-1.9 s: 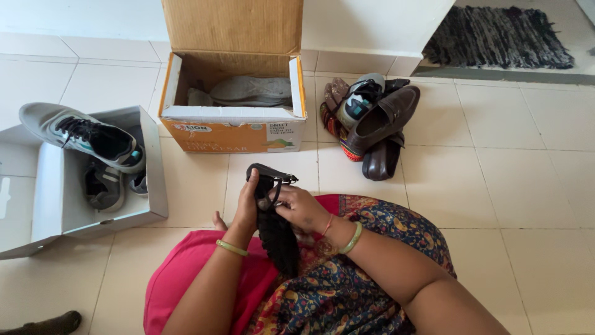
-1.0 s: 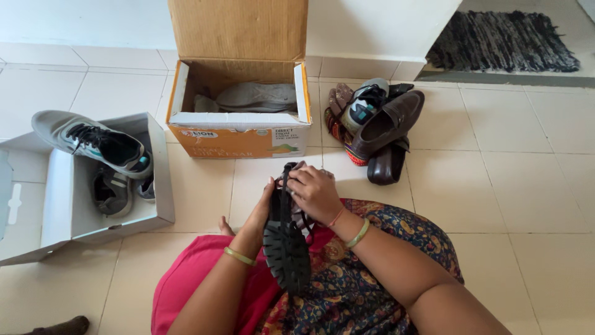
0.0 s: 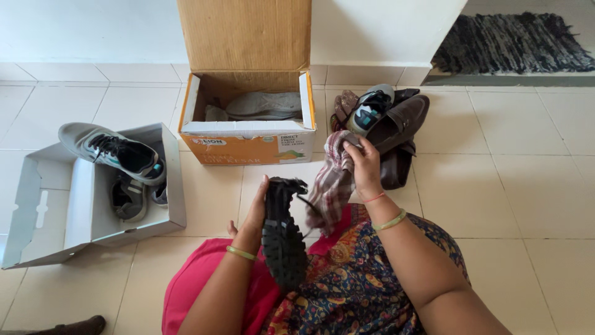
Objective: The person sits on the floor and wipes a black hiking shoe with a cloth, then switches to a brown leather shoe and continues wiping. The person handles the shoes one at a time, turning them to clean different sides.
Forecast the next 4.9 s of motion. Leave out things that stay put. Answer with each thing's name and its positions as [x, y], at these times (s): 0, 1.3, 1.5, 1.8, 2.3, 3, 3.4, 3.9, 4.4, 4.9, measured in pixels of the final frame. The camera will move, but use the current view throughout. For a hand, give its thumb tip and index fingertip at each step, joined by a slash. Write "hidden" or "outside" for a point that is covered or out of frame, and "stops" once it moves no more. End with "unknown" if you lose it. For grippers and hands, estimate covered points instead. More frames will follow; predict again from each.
black hiking shoe: [283, 233] [280, 220] [277, 218] [275, 216] [280, 218] [293, 236] [286, 217] [275, 221] [278, 223] [281, 208]
plaid cloth: [332, 181] [316, 195] [320, 189] [318, 194] [314, 201] [310, 207] [312, 216] [304, 229] [307, 237] [307, 220]
left hand: [263, 176]/[290, 191] [239, 180]/[271, 166] [231, 178]/[276, 176] [234, 179]/[267, 179] [253, 181]/[274, 177] [306, 208]/[307, 195] [269, 186]/[283, 189] [248, 177]/[269, 166] [268, 183]/[272, 172] [263, 180]/[283, 177]
right hand: [346, 144]/[343, 136] [324, 162]/[318, 156] [342, 149]/[335, 146] [333, 157]/[325, 152] [321, 167]/[314, 164] [300, 181]/[296, 177] [306, 177]/[298, 176] [280, 218]/[276, 197] [280, 221]/[280, 208] [294, 194]/[290, 181]

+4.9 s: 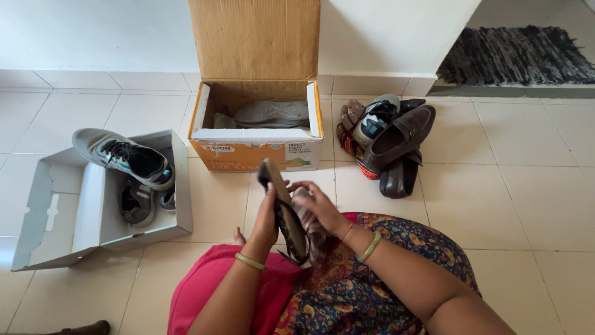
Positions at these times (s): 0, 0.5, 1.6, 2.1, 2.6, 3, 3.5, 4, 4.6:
black hiking shoe: [285, 214] [293, 222] [261, 209] [257, 208] [288, 219] [260, 206] [242, 203] [291, 218] [237, 200]
plaid cloth: [311, 226] [325, 198] [293, 216] [310, 215] [301, 201] [295, 219] [306, 229] [308, 192] [298, 240]
left hand: [269, 186]/[287, 183] [279, 191]/[308, 197] [240, 184]/[265, 175] [231, 184]/[261, 173] [272, 190]/[294, 190] [237, 186]/[258, 175] [212, 188]/[237, 172] [280, 192]/[301, 197] [208, 189]/[231, 174]
right hand: [299, 199]/[295, 188] [335, 168]/[336, 158] [287, 225]/[275, 213] [311, 195]/[301, 184] [294, 204]/[290, 188] [285, 235]/[275, 223] [304, 218]/[295, 210] [301, 196]/[300, 179] [284, 244]/[274, 235]

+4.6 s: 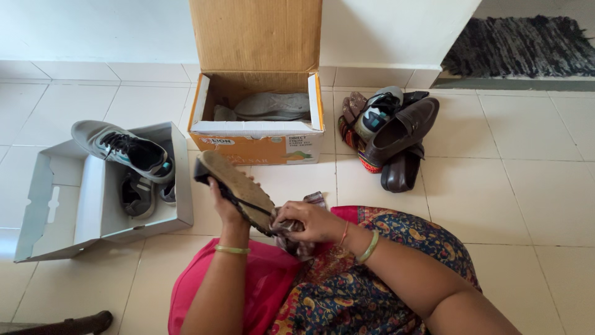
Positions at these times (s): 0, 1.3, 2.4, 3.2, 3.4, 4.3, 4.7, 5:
black hiking shoe: [238, 193] [251, 199] [268, 189] [293, 200] [291, 199] [291, 199] [280, 195] [266, 190]
plaid cloth: [299, 233] [311, 232] [314, 221] [314, 192] [304, 194] [312, 208] [320, 196] [313, 195]
left hand: [208, 181]/[231, 166] [223, 187]/[242, 175] [249, 181]/[279, 176] [285, 189]/[299, 196] [285, 191]/[295, 197] [284, 188]/[295, 193] [255, 182]/[292, 182] [236, 180]/[282, 174]
right hand: [285, 237]/[275, 227] [301, 222]/[294, 209] [313, 190]/[308, 180] [313, 187]/[316, 167] [298, 203]/[299, 180] [311, 192]/[301, 184] [339, 171]/[329, 163] [320, 182]/[315, 170]

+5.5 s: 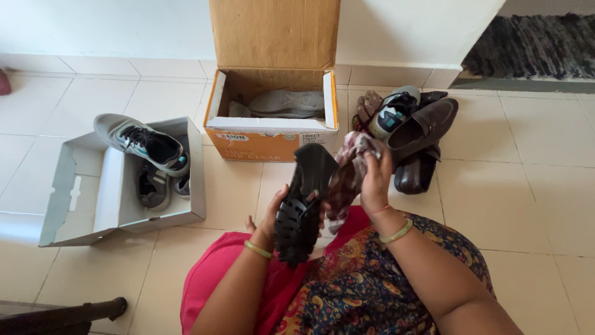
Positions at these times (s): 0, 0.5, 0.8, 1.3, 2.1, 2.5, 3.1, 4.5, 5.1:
black hiking shoe: [304, 205] [288, 182] [259, 176] [275, 183] [259, 182] [278, 184] [301, 191] [470, 93] [475, 129]
plaid cloth: [347, 174] [327, 185] [305, 197] [318, 201] [318, 206] [325, 204] stops
left hand: [283, 185]/[319, 194] [264, 175]/[298, 171] [237, 176]/[265, 164] [251, 177]/[281, 169] [230, 179]/[261, 166] [245, 176]/[289, 170] [288, 185]/[308, 187] [290, 184]/[299, 179] [281, 183]/[285, 179]
right hand: [369, 152]/[368, 141] [328, 175]/[324, 162] [305, 216]/[286, 211] [317, 197]/[309, 186] [319, 196]/[315, 186] [317, 191]/[322, 161] [321, 189]/[329, 152] [449, 127]/[462, 111] [472, 130]/[468, 124]

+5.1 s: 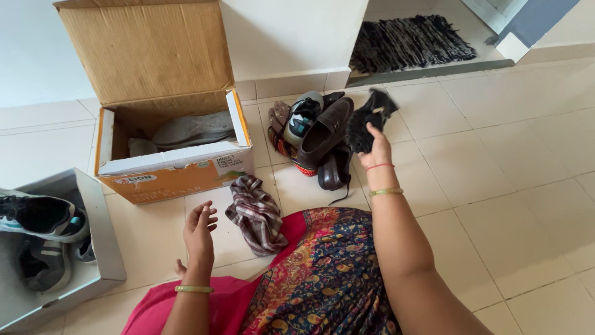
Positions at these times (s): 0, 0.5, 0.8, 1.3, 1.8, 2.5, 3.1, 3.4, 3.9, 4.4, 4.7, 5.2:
black hiking shoe: [369, 121] [383, 135] [368, 141] [363, 154] stops
plaid cloth: [256, 215] [256, 215] [256, 215] [256, 215] [256, 215] [256, 215] [249, 213] [242, 216] [228, 241] [229, 239] [233, 235] [246, 210]
brown leather loafer: [325, 130] [325, 130] [325, 130] [325, 130] [310, 139] [123, 241] [165, 247] [173, 248] [173, 247] [176, 249] [187, 244] [183, 231]
left hand: [205, 209]/[210, 204] [210, 208]/[217, 203] [209, 209]/[217, 204] [213, 208]/[219, 203] [220, 208]/[225, 210] [240, 220]/[209, 188] [148, 216]/[167, 201] [161, 214]/[179, 201] [205, 214]/[212, 203] [201, 211]/[211, 201] [198, 210]/[211, 203] [157, 217]/[181, 200]
right hand: [370, 121]/[366, 116] [381, 132]/[383, 131] [386, 131]/[385, 132] [327, 133]/[334, 128] [303, 166]/[308, 147] [247, 189]/[240, 179] [254, 235]/[251, 229] [239, 200]/[234, 191] [219, 228]/[211, 198] [224, 219]/[214, 196] [224, 213]/[215, 187] [254, 173]/[246, 167]

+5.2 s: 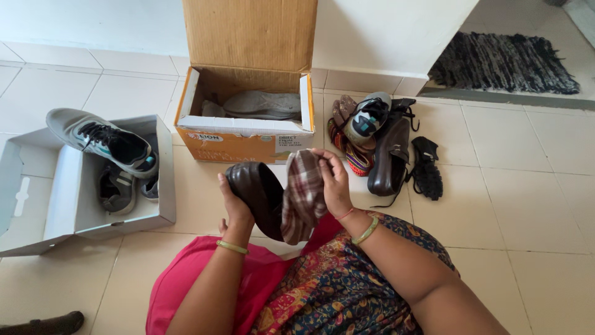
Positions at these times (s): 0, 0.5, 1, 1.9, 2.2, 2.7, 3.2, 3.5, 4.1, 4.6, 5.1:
plaid cloth: [303, 195] [293, 218] [284, 232] [282, 228] [298, 192] [269, 197] [287, 227] [291, 213] [286, 215] [273, 196] [292, 195]
brown leather loafer: [258, 197] [267, 201] [268, 205] [266, 194] [228, 184] [237, 194] [249, 212] [262, 186] [261, 207] [282, 228] [283, 229]
left hand: [218, 180]/[240, 170] [233, 176]/[256, 171] [244, 176]/[256, 181] [242, 173]/[251, 172] [168, 176]/[199, 157] [179, 181]/[212, 161] [192, 168]/[222, 158] [222, 170]/[220, 159] [245, 181]/[247, 185] [267, 189]/[278, 201] [284, 196]/[279, 208]
right hand: [319, 162]/[312, 154] [274, 223]/[272, 185] [281, 222]/[279, 190] [290, 209]/[284, 188] [311, 175]/[309, 158] [270, 209]/[274, 175] [276, 221]/[266, 202] [276, 206]/[283, 180] [281, 196]/[278, 176] [272, 204]/[271, 175] [285, 184]/[292, 157]

